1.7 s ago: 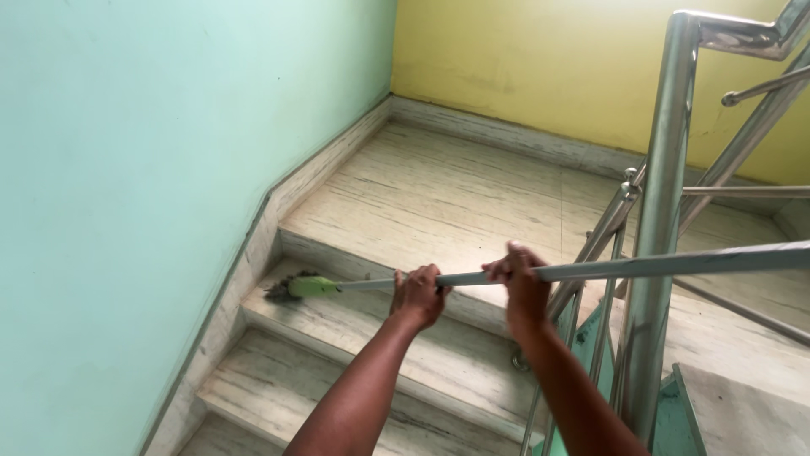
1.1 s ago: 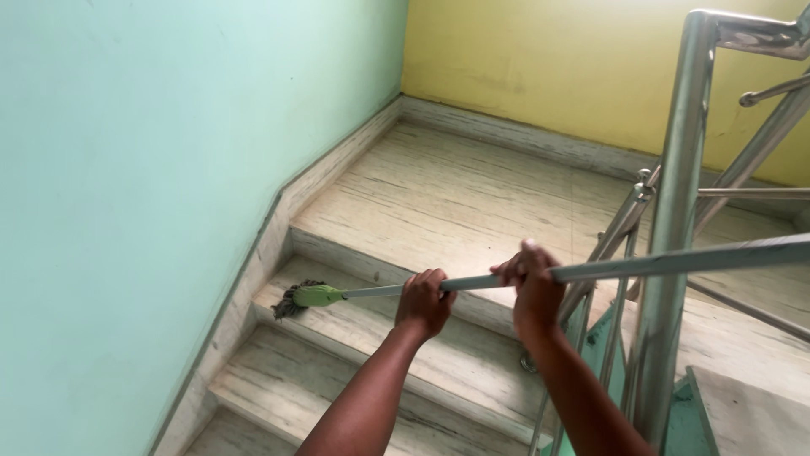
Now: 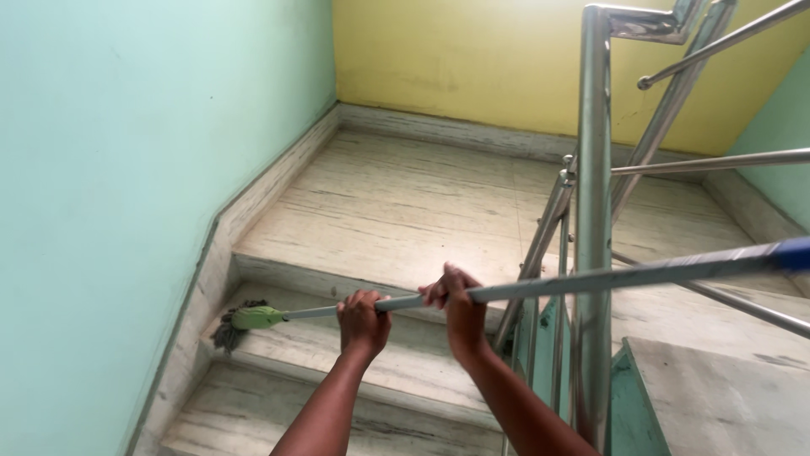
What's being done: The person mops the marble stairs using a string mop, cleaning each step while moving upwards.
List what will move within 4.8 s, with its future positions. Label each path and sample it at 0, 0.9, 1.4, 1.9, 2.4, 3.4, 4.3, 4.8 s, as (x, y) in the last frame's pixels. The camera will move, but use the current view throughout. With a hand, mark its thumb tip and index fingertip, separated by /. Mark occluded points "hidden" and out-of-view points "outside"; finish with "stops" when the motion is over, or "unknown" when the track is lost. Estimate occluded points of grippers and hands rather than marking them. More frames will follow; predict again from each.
string mop with grey handle and green head: (405, 301) (433, 293) (439, 287) (403, 302) (427, 300) (426, 321) (543, 360) (467, 352)
left hand: (387, 297)/(382, 309) (414, 293)/(405, 308) (421, 281)/(413, 303) (396, 300)/(391, 305) (415, 300)/(408, 303) (413, 318)/(406, 317) (519, 363)/(511, 364) (448, 350)/(439, 350)
right hand: (449, 268)/(440, 291) (494, 243)/(482, 268) (502, 235)/(490, 257) (445, 274)/(435, 301) (477, 267)/(459, 290) (489, 296)/(472, 320) (669, 346)/(647, 373) (552, 336)/(533, 366)

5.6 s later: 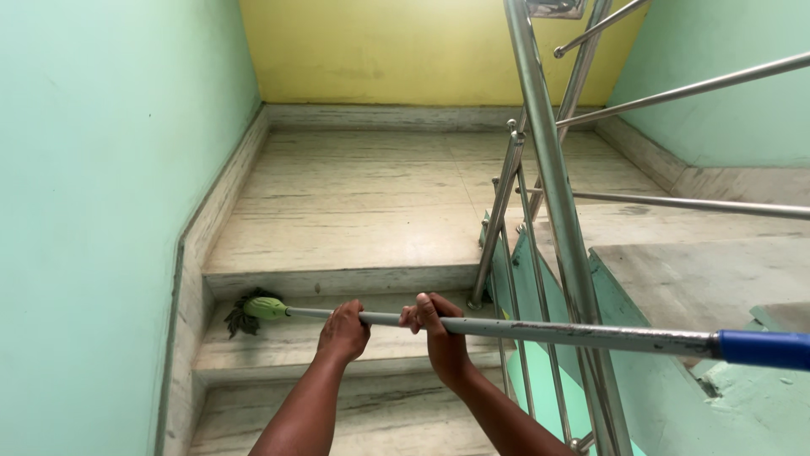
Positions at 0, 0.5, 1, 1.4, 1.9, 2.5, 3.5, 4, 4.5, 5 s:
string mop with grey handle and green head: (382, 318) (462, 296) (572, 303) (506, 296) (463, 296) (600, 318) (613, 309) (584, 303) (604, 306) (578, 299)
left hand: (367, 319)/(361, 317) (437, 296)/(436, 301) (542, 307)/(535, 310) (478, 302)/(471, 300) (437, 297)/(434, 301) (572, 315)/(574, 315) (591, 313)/(585, 323) (565, 306)/(555, 309) (585, 311)/(578, 324) (567, 303)/(558, 311)
right hand: (424, 294)/(417, 319) (522, 259)/(512, 285) (669, 263)/(658, 293) (583, 260)/(573, 285) (524, 259)/(515, 287) (695, 283)/(676, 320) (723, 259)/(705, 294) (677, 262)/(662, 296) (685, 262)/(673, 292) (637, 262)/(627, 291)

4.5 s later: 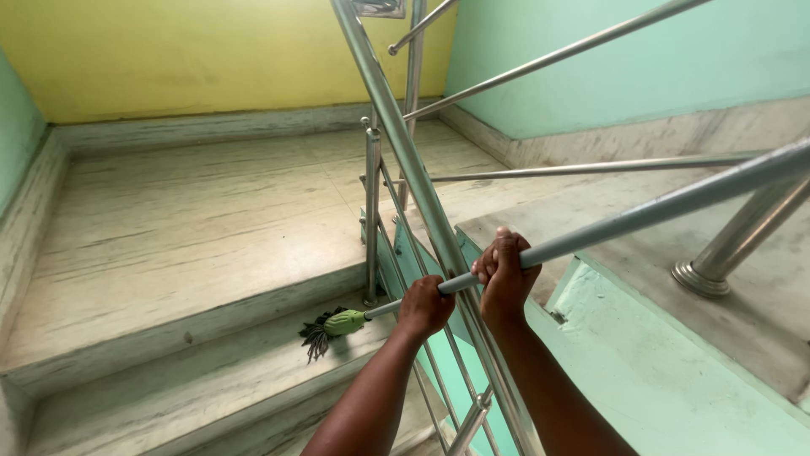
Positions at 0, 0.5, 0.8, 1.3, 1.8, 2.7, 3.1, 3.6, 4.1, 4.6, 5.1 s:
string mop with grey handle and green head: (459, 281) (440, 280) (464, 272) (439, 291) (458, 282) (452, 284) (438, 287) (478, 281) (452, 291) (442, 292) (426, 303)
left hand: (449, 288)/(446, 301) (434, 284)/(428, 293) (460, 278)/(455, 293) (432, 296)/(427, 301) (453, 287)/(450, 294) (450, 291)/(444, 299) (434, 293)/(430, 299) (477, 290)/(473, 298) (450, 291)/(444, 299) (435, 294)/(429, 307) (416, 298)/(414, 314)
right hand: (505, 230)/(502, 258) (475, 237)/(471, 265) (507, 217)/(509, 244) (479, 251)/(477, 280) (499, 233)/(494, 260) (490, 237)/(487, 266) (475, 243)/(472, 273) (521, 222)/(522, 255) (494, 250)/(490, 283) (487, 240)/(486, 273) (469, 255)/(468, 291)

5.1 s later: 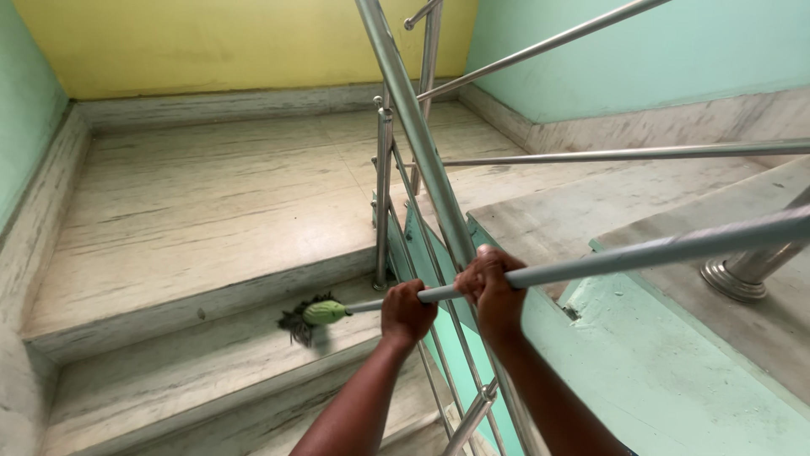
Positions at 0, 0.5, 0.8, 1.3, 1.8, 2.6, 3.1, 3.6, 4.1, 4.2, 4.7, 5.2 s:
string mop with grey handle and green head: (439, 293) (470, 295) (476, 289) (461, 286) (429, 276) (365, 280) (355, 277) (356, 282) (356, 285) (342, 297) (403, 277) (420, 274)
left hand: (429, 288)/(427, 304) (469, 288)/(470, 295) (475, 289)/(472, 297) (458, 287)/(452, 299) (427, 278)/(423, 291) (364, 277)/(360, 288) (356, 276)/(351, 290) (349, 279)/(347, 292) (346, 278)/(344, 294) (334, 286)/(332, 302) (390, 272)/(392, 287) (408, 272)/(406, 292)
right hand: (488, 246)/(484, 283) (516, 255)/(511, 289) (526, 243)/(518, 278) (509, 242)/(500, 271) (469, 222)/(464, 257) (396, 230)/(395, 264) (383, 214)/(384, 245) (389, 220)/(390, 253) (392, 222)/(388, 256) (373, 247)/(369, 281) (445, 217)/(437, 247) (463, 214)/(456, 243)

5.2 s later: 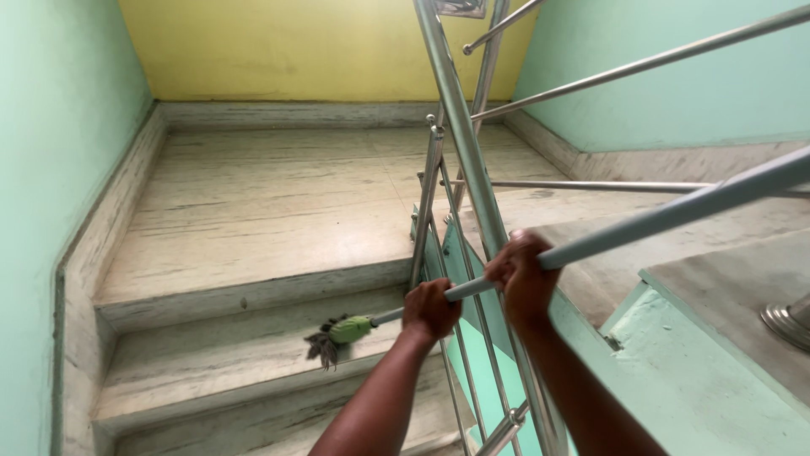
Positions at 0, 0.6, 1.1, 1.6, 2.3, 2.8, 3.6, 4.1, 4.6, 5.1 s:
string mop with grey handle and green head: (468, 289) (415, 277) (359, 299) (425, 283) (342, 312) (263, 360) (280, 321) (271, 315) (259, 298) (231, 328)
left hand: (454, 286)/(450, 305) (404, 283)/(404, 298) (348, 291)/(346, 307) (405, 290)/(404, 305) (326, 312)/(326, 322) (257, 364)/(257, 377) (268, 318)/(267, 326) (261, 318)/(260, 322) (252, 302)/(248, 308) (221, 323)/(219, 335)
right hand: (521, 233)/(511, 261) (458, 213)/(455, 244) (394, 257)/(389, 287) (475, 221)/(472, 249) (377, 263)/(381, 292) (277, 298)/(289, 324) (309, 262)/(320, 294) (295, 257)/(308, 289) (283, 235)/(300, 266) (253, 282)/(262, 313)

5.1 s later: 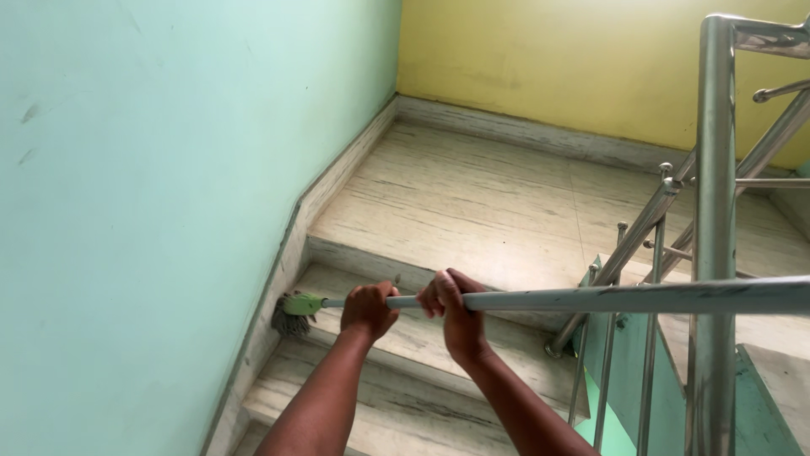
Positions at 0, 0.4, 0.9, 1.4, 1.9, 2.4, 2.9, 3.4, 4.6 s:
string mop with grey handle and green head: (405, 301) (465, 306) (584, 338) (499, 322) (497, 331) (627, 356) (507, 334) (469, 315) (454, 304)
left hand: (394, 292)/(389, 302) (445, 300)/(442, 307) (553, 333)/(547, 339) (474, 315)/(471, 326) (469, 317)/(466, 334) (586, 346)/(577, 357) (484, 321)/(476, 329) (454, 307)/(445, 314) (449, 301)/(448, 303)
right hand: (442, 273)/(439, 303) (519, 268)/(512, 299) (680, 297)/(677, 336) (566, 291)/(556, 319) (567, 304)/(547, 329) (750, 328)/(742, 365) (569, 318)/(551, 339) (514, 297)/(501, 313) (481, 293)/(470, 309)

